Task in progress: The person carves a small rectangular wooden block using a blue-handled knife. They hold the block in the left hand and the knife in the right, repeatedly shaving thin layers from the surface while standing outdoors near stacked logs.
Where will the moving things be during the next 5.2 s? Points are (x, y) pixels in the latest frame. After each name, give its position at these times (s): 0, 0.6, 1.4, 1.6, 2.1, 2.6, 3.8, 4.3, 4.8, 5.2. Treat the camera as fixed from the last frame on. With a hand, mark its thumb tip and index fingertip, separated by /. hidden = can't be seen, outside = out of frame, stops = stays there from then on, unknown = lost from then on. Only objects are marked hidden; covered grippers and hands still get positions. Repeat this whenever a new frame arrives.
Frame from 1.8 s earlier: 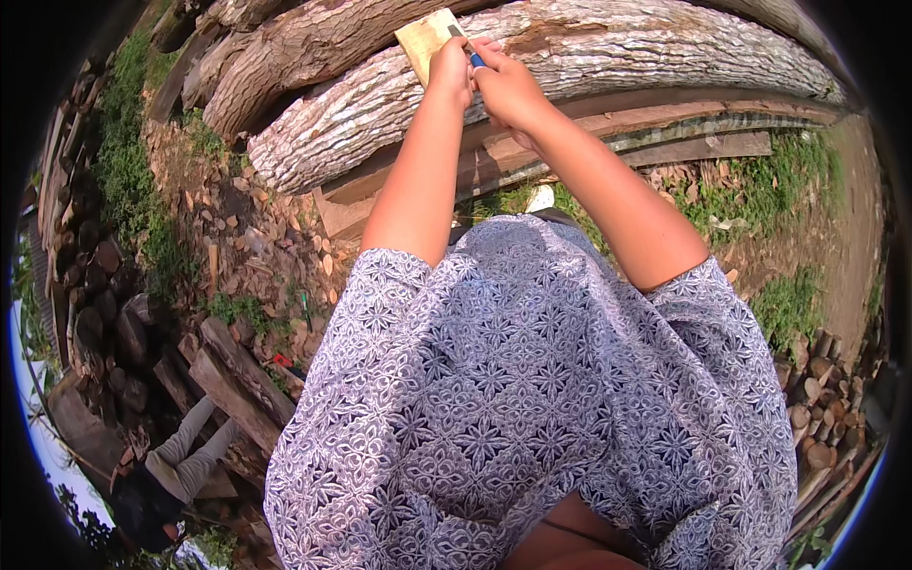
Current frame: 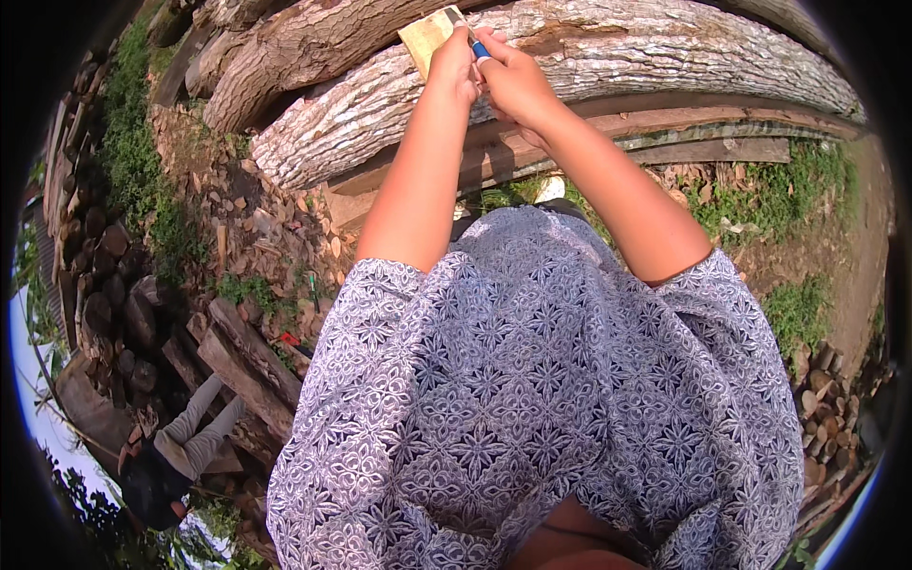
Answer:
blue-handled carving knife: (475, 43) (498, 63) (476, 39) (492, 47) (490, 58) (490, 49) (480, 37) (487, 48) (490, 63) (490, 45)
left hand: (459, 24)/(492, 31) (480, 39)/(495, 48) (457, 17)/(484, 31) (458, 24)/(478, 34) (464, 37)/(479, 43) (474, 33)/(489, 45) (470, 57)/(473, 43) (468, 84)/(460, 54) (476, 81)/(473, 32) (476, 84)/(467, 29)
right hand: (481, 64)/(475, 37) (509, 78)/(503, 53) (484, 56)/(481, 30) (499, 64)/(493, 38) (499, 73)/(490, 45) (498, 69)/(492, 42) (486, 52)/(489, 24) (499, 61)/(493, 35) (490, 85)/(484, 47) (495, 70)/(491, 40)

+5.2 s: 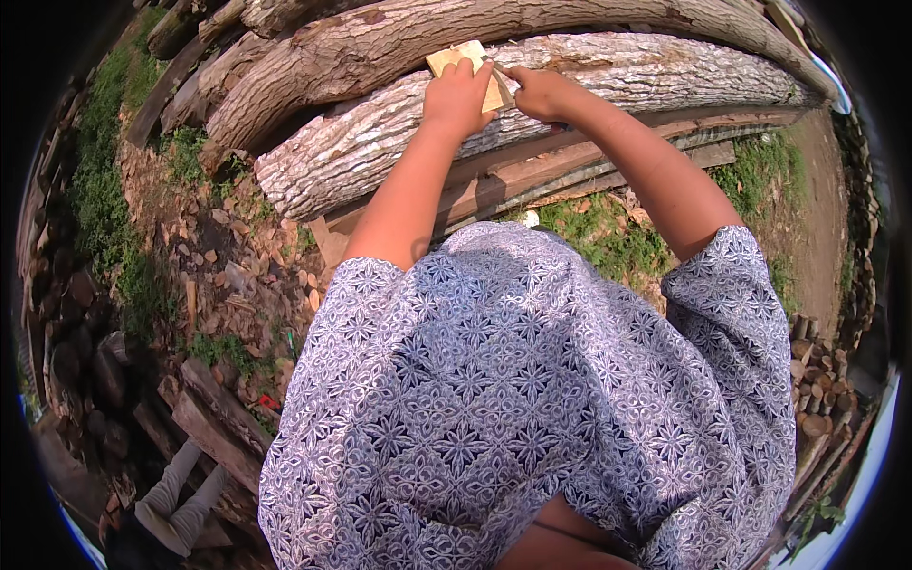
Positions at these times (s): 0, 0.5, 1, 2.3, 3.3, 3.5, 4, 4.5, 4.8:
blue-handled carving knife: (512, 77) (505, 80) (492, 72) (484, 63) (498, 70) (502, 73) (522, 81) (499, 74) (491, 71)
left hand: (492, 113)/(488, 63) (492, 110)/(491, 69) (487, 114)/(483, 65) (481, 109)/(475, 59) (490, 107)/(480, 61) (490, 103)/(478, 55) (497, 93)/(485, 65) (488, 109)/(479, 63) (482, 105)/(477, 60)
right hand: (519, 97)/(509, 73) (514, 97)/(509, 77) (504, 99)/(496, 80) (483, 98)/(486, 75) (513, 88)/(507, 73) (507, 84)/(502, 67) (526, 91)/(522, 74) (510, 87)/(503, 72) (500, 91)/(491, 72)

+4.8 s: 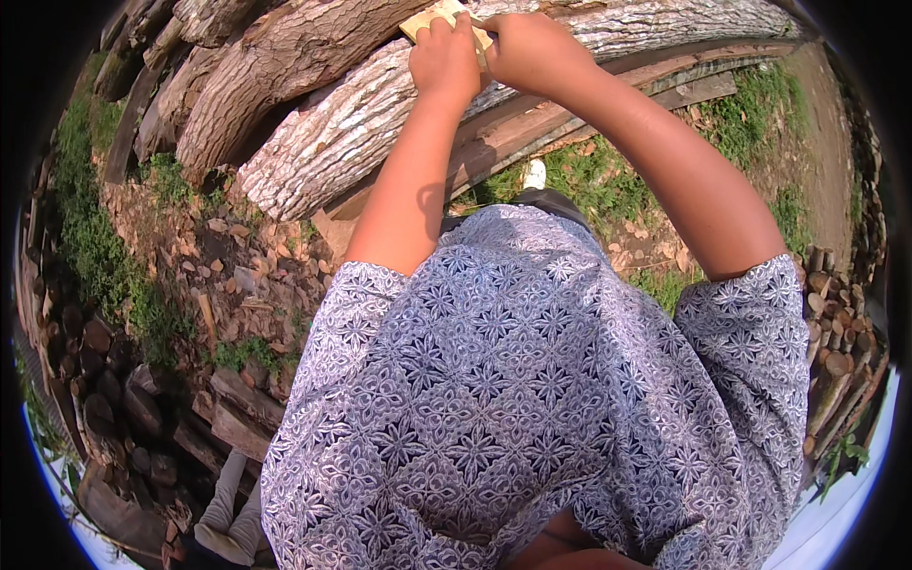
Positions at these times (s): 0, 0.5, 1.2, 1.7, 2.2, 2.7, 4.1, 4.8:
blue-handled carving knife: (483, 26) (491, 20) (479, 19) (512, 29) (482, 11) (503, 24) (496, 19) (502, 34)
left hand: (477, 62)/(462, 16) (486, 59)/(465, 14) (481, 47)/(465, 6) (492, 67)/(485, 19) (485, 31)/(466, 15) (488, 64)/(473, 17) (477, 69)/(467, 11) (479, 70)/(476, 18)
right hand: (499, 46)/(483, 27) (496, 34)/(485, 17) (487, 36)/(472, 22) (528, 38)/(517, 18) (477, 21)/(478, 17) (511, 28)/(504, 14) (507, 30)/(495, 14) (514, 43)/(501, 31)

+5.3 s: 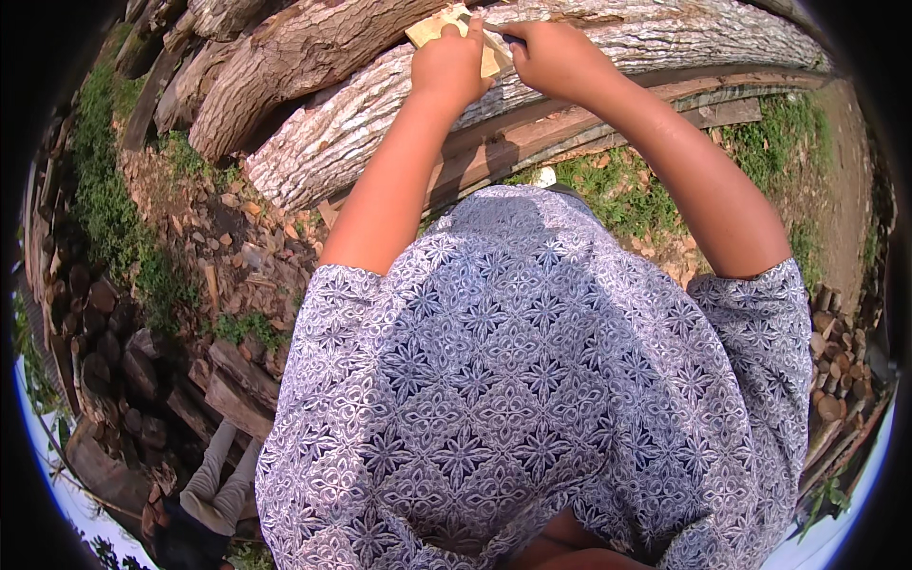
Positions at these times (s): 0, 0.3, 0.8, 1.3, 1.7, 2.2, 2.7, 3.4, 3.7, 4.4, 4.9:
blue-handled carving knife: (503, 33) (497, 30) (505, 38) (507, 28) (507, 32) (515, 48) (490, 35) (501, 40) (481, 34) (486, 43) (503, 46)
left hand: (489, 76)/(474, 17) (491, 80)/(466, 17) (494, 76)/(480, 53) (490, 74)/(479, 53) (483, 74)/(485, 59) (491, 75)/(485, 57) (489, 76)/(470, 41) (488, 73)/(476, 37) (491, 71)/(469, 31) (486, 34)/(473, 20) (489, 74)/(478, 38)
right hand: (513, 46)/(502, 31) (508, 42)/(499, 26) (519, 48)/(507, 34) (516, 33)/(506, 26) (518, 37)/(506, 25) (525, 54)/(513, 39) (502, 50)/(492, 34) (515, 51)/(502, 36) (498, 48)/(487, 34) (492, 63)/(489, 48) (514, 60)/(501, 44)

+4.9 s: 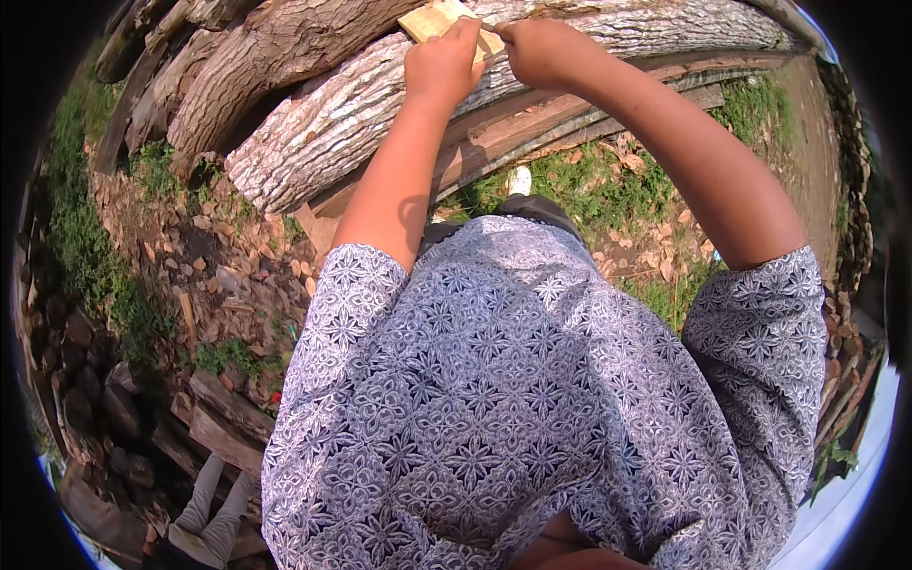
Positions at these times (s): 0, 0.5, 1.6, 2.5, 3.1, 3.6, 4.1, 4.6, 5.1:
small rectangular wooden block: (442, 23) (434, 13) (425, 14) (434, 12) (450, 33) (462, 50) (615, 114) (679, 134) (651, 150)
blue-handled carving knife: (499, 31) hidden hidden hidden (607, 162) (634, 136) (657, 86) (707, 85) (693, 88)
left hand: (480, 62)/(471, 25) (470, 54)/(454, 24) (461, 45)/(449, 24) (472, 53)/(448, 23) (464, 87)/(459, 30) (467, 95)/(449, 8) (635, 143)/(550, 87) (680, 158)/(623, 117) (611, 135)/(596, 124)
right hand: (511, 44)/(495, 30) (481, 40)/(476, 30) (475, 48)/(474, 33) (471, 43)/(466, 23) (612, 168)/(604, 156) (637, 143)/(624, 134) (651, 147)/(645, 112) (696, 140)/(688, 107) (695, 141)/(676, 112)

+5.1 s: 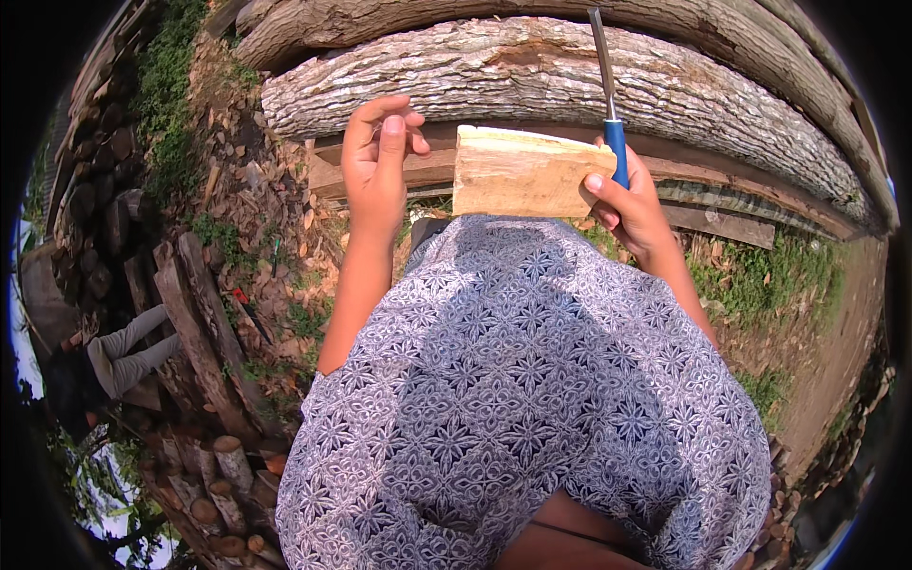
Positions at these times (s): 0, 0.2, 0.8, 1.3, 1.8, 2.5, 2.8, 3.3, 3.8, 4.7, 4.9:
small rectangular wooden block: (527, 174) (518, 179) (488, 158) (520, 159) (503, 159) (387, 167) (340, 174) (301, 169) (276, 165) (336, 318) (333, 312)
blue-handled carving knife: (613, 123) (598, 122) (566, 129) (536, 126) (552, 105) (440, 110) (386, 118) (349, 117) (342, 124) (324, 259) (353, 243)
left hand: (393, 120)/(414, 117) (454, 147)/(460, 115) (459, 157)/(466, 137) (524, 195)/(502, 132) (435, 160)/(474, 147) (317, 179)/(353, 161) (278, 187)/(310, 173) (257, 196)/(292, 155) (263, 186)/(271, 154) (312, 332)/(316, 317) (321, 315)/(316, 292)
right hand: (585, 177)/(590, 149) (575, 172)/(578, 148) (557, 151)/(550, 157) (540, 146)/(518, 149) (547, 133)/(539, 144) (435, 139)/(442, 150) (381, 144)/(391, 148) (337, 157)/(349, 142) (325, 169)/(340, 145) (333, 271)/(340, 265) (358, 264)/(364, 252)

